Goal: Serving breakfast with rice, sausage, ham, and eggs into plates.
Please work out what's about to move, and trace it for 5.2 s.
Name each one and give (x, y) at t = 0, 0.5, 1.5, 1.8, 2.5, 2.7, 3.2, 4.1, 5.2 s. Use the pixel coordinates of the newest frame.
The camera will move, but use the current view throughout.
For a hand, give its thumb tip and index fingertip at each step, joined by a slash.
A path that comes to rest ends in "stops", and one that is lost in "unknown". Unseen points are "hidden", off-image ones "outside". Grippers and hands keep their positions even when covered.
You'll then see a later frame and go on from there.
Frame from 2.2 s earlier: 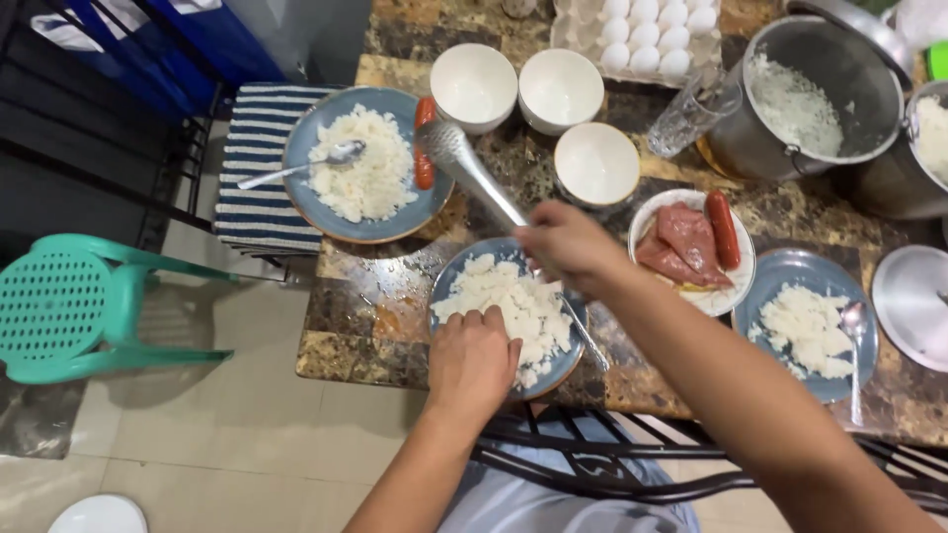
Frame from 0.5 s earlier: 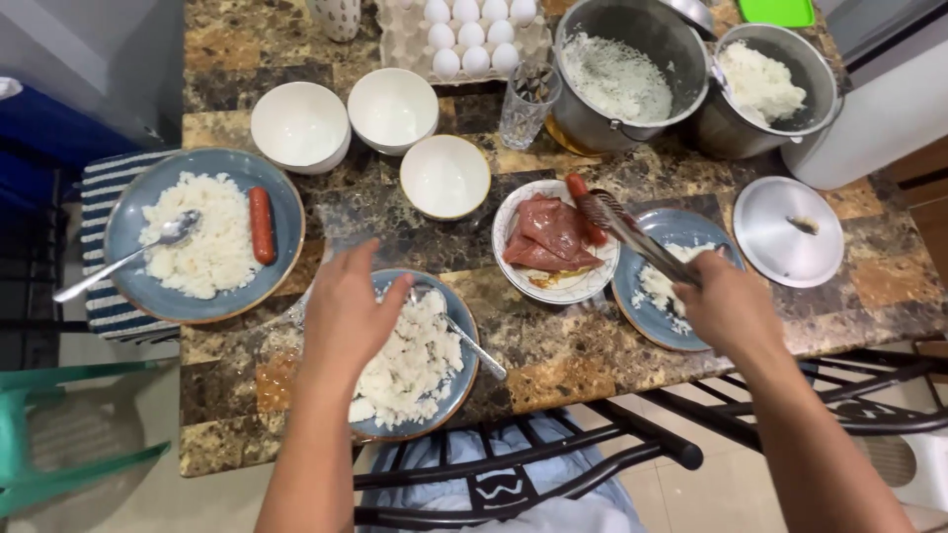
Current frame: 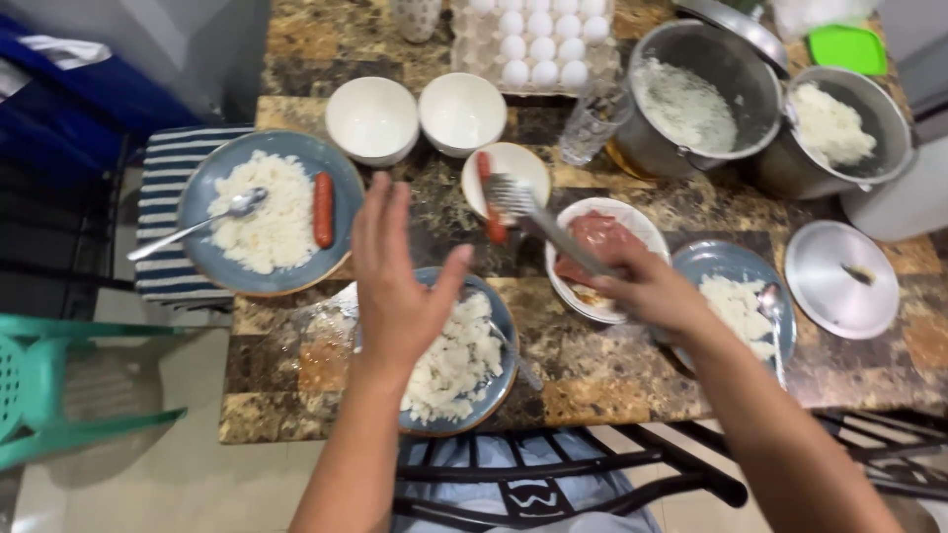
metal serving tongs: (575, 250) (385, 240) (398, 181) (567, 247) (684, 300) (685, 292) (685, 288) (616, 310) (578, 312)
red sausage: (490, 198) (328, 182) (299, 153) stops
slice of ham: (598, 237) (598, 237) (598, 237) (598, 237) (598, 237) (598, 237) (611, 237) (514, 266) (455, 289)
left hand: (466, 249)/(399, 184) (518, 297)/(483, 215) (494, 267)/(458, 209) (503, 265)/(466, 205) (502, 260)/(482, 209) (500, 261)/(480, 209) (494, 264)/(473, 214) (421, 228)/(386, 183) (425, 232)/(388, 186)
right hand: (595, 285)/(595, 275) (406, 263)/(422, 249) (436, 218)/(448, 190) (596, 290)/(602, 259) (725, 346)/(736, 324) (721, 333)/(734, 322) (731, 326)/(736, 318) (671, 360)/(675, 345) (606, 349)/(613, 330)

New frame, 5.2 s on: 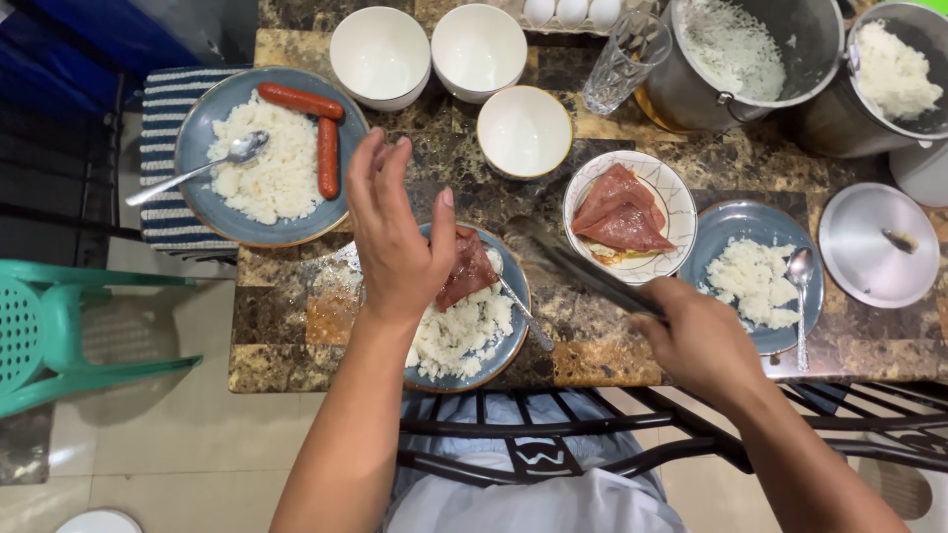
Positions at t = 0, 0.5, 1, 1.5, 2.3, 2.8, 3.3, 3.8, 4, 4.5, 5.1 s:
metal serving tongs: (604, 280) (689, 277) (688, 278) (704, 274) (735, 258) (733, 257) (711, 242) (463, 156) (388, 147) (369, 150) (372, 144)
slice of ham: (619, 212) (619, 212) (619, 212) (624, 204) (635, 193) (636, 190) (606, 165) (355, 133) (315, 165) (319, 177) (315, 166)
left hand: (442, 192)/(401, 140) (495, 220)/(474, 166) (499, 222)/(477, 169) (495, 219)/(472, 166) (476, 212)/(444, 159) (475, 213)/(445, 162) (469, 208)/(435, 158) (462, 212)/(419, 162) (440, 207)/(390, 159) (426, 210)/(370, 161) (434, 211)/(381, 160)
right hand: (634, 320)/(642, 299) (722, 334)/(743, 306) (721, 329)/(732, 299) (740, 319)/(753, 305) (762, 317)/(773, 306) (759, 317)/(771, 306) (737, 296)/(747, 284) (513, 199)/(523, 184) (454, 191)/(461, 175) (418, 165)/(427, 157) (412, 178)/(422, 163)

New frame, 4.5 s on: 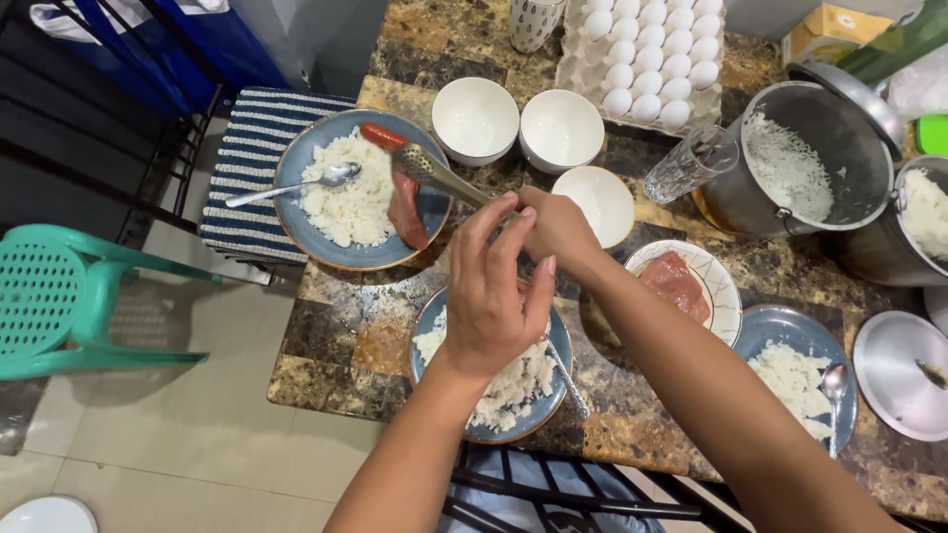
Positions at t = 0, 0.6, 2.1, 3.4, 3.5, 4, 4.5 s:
metal serving tongs: (471, 194) (476, 189) (448, 246) (454, 243) (461, 239) (715, 327) (804, 388)
left hand: (549, 259)/(526, 210) (554, 261)/(532, 211) (557, 267)/(540, 215) (569, 269)/(556, 217) (570, 270)/(555, 221) (623, 322)/(630, 272) (640, 331)/(649, 284)
right hand: (512, 216)/(519, 210) (505, 226)/(514, 214) (498, 281)/(498, 265) (506, 295)/(509, 272) (516, 294)/(519, 271) (730, 387)/(757, 367) (825, 447)/(859, 423)

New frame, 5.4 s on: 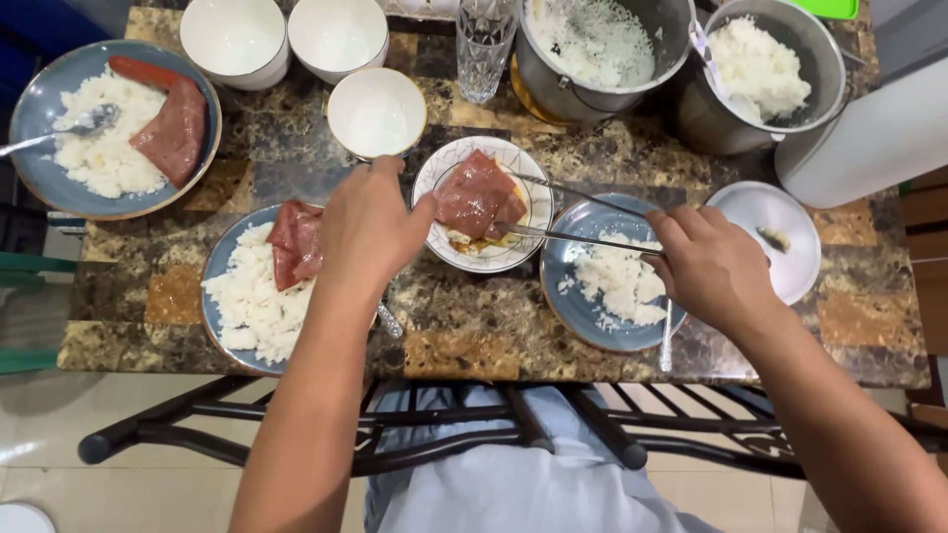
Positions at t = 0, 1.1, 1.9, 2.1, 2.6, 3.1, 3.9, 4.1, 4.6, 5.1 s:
metal serving tongs: (607, 222) (602, 198) (611, 202) (623, 204) (619, 219) (633, 221) (593, 219) (588, 219) (600, 218) (601, 224)
metal spoon: (385, 314) (385, 314) (385, 314) (385, 314) (385, 314) (385, 314) (385, 314) (385, 314) (360, 271) (364, 274)
left hand: (430, 198)/(397, 167) (432, 241)/(410, 210) (426, 233)/(406, 202) (427, 232)/(405, 202) (421, 227)/(400, 189) (421, 230)/(401, 189) (368, 238)/(356, 239) (336, 242)/(338, 244) (417, 317)/(414, 307) (402, 314)/(400, 304)
right hand: (649, 261)/(651, 217) (647, 206)/(631, 188) (652, 228)/(653, 208) (658, 231)/(657, 236) (657, 245)/(652, 252) (676, 250)/(678, 232) (624, 244)/(627, 217) (624, 244)/(628, 216) (633, 246)/(636, 211) (634, 251)/(636, 215)

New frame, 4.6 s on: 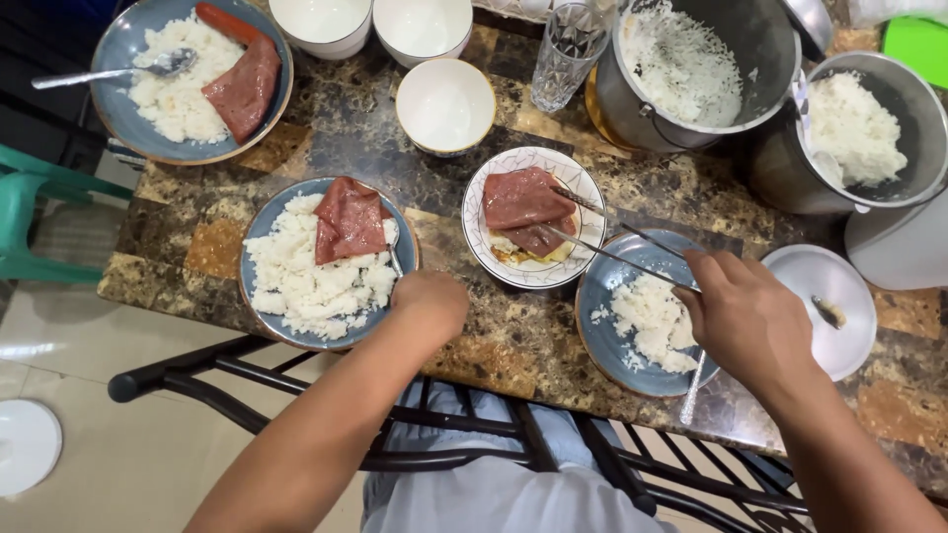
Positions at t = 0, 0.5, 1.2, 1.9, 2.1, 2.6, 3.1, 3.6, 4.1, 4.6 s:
metal spoon: (394, 259) (400, 270) (392, 290) (405, 315) (481, 289) (535, 286) (560, 281) stops
left hand: (441, 316)/(439, 305) (426, 309)/(426, 299) (372, 332)/(355, 298) (383, 336)/(382, 331) (445, 320)/(442, 296) (494, 295)/(488, 297) (499, 298)/(490, 287) (509, 297)/(497, 289) (518, 310)/(505, 296) (517, 310)/(507, 296)
right hand: (678, 292)/(688, 257) (677, 297)/(687, 261) (678, 306)/(692, 267) (678, 308)/(692, 270) (682, 308)/(690, 275) (679, 311)/(689, 283) stops

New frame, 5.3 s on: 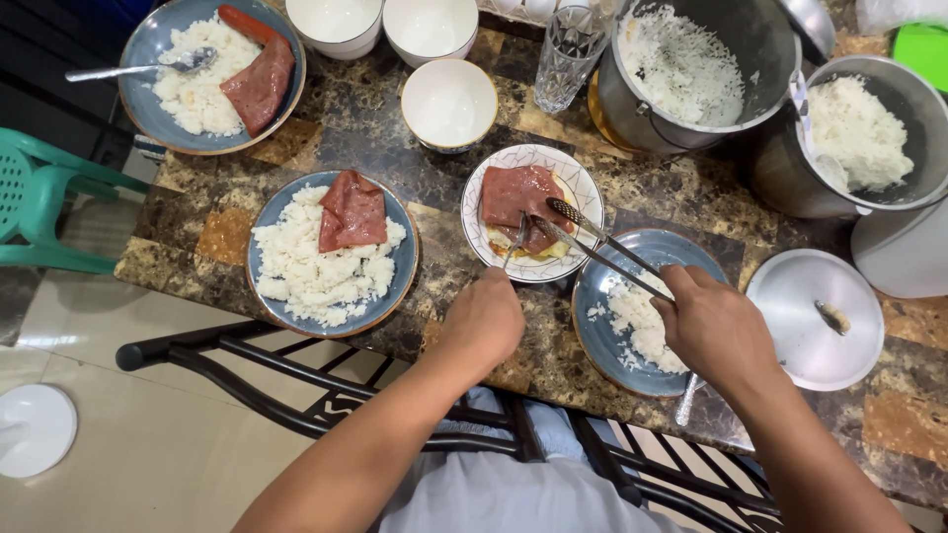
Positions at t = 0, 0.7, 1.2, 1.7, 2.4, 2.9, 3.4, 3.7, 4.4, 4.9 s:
metal serving tongs: (628, 264) (629, 263) (639, 248) (637, 235) (643, 232) (647, 236) (635, 237) (612, 237) (682, 248) (771, 376)
slice of ham: (520, 194) (520, 194) (520, 194) (520, 194) (520, 194) (520, 194) (520, 194) (512, 194) (545, 198) (656, 292)
metal spoon: (511, 250) (508, 243) (505, 238) (503, 237) (503, 238) (487, 230) (444, 207) (448, 204) (457, 205) (507, 230)
left hand: (499, 296)/(492, 289) (499, 281)/(491, 272) (491, 288)/(486, 274) (489, 284)/(485, 269) (485, 286)/(480, 274) (469, 280)/(471, 269) (434, 242)/(433, 243) (438, 240)/(432, 245) (442, 246)/(437, 249) (480, 266)/(480, 262)
right hand: (657, 303)/(667, 277) (657, 302)/(667, 276) (678, 278)/(663, 245) (673, 267)/(660, 240) (684, 260)/(670, 237) (689, 266)/(672, 235) (678, 266)/(657, 231) (646, 265)/(631, 235) (713, 289)/(719, 267) (820, 435)/(830, 405)

